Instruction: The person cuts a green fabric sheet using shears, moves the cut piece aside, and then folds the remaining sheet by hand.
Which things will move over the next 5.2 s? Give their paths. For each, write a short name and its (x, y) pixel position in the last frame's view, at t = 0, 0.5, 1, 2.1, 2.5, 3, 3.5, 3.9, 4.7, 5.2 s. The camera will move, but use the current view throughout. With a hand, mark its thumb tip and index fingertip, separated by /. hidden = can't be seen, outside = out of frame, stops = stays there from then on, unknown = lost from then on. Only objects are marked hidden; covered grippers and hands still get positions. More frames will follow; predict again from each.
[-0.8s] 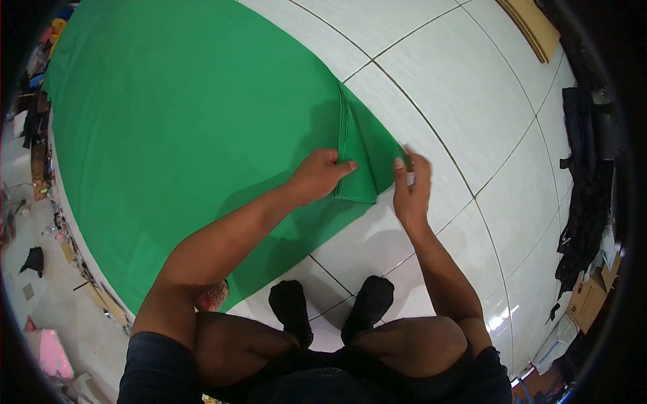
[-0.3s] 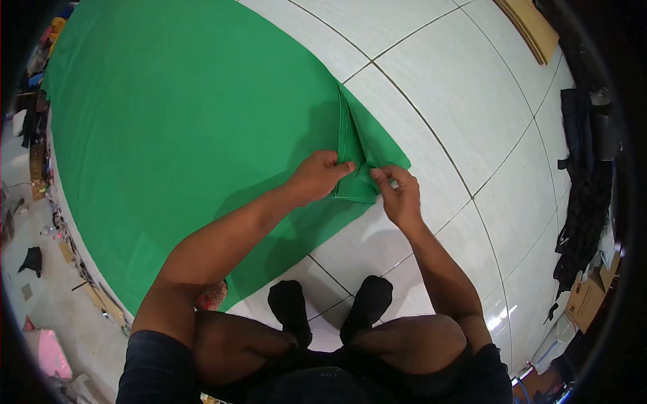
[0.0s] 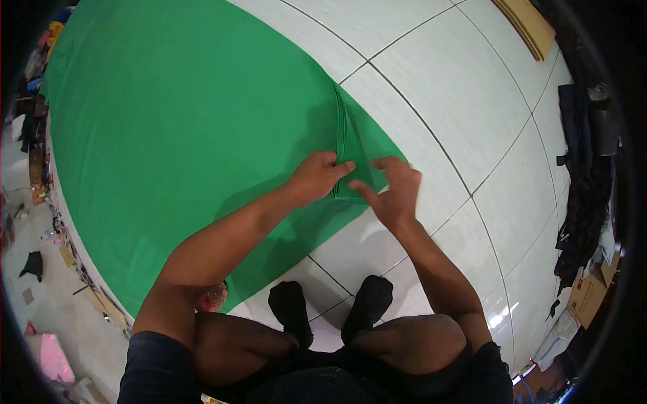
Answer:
right hand: (363, 180)/(375, 164) (394, 158)/(403, 151) (371, 176)/(376, 171) (368, 179)/(371, 177) (355, 187)/(365, 177) (362, 185)/(372, 168) (390, 163)/(403, 155) (360, 182)/(364, 179) (382, 166)/(388, 163) (367, 179)/(369, 179)

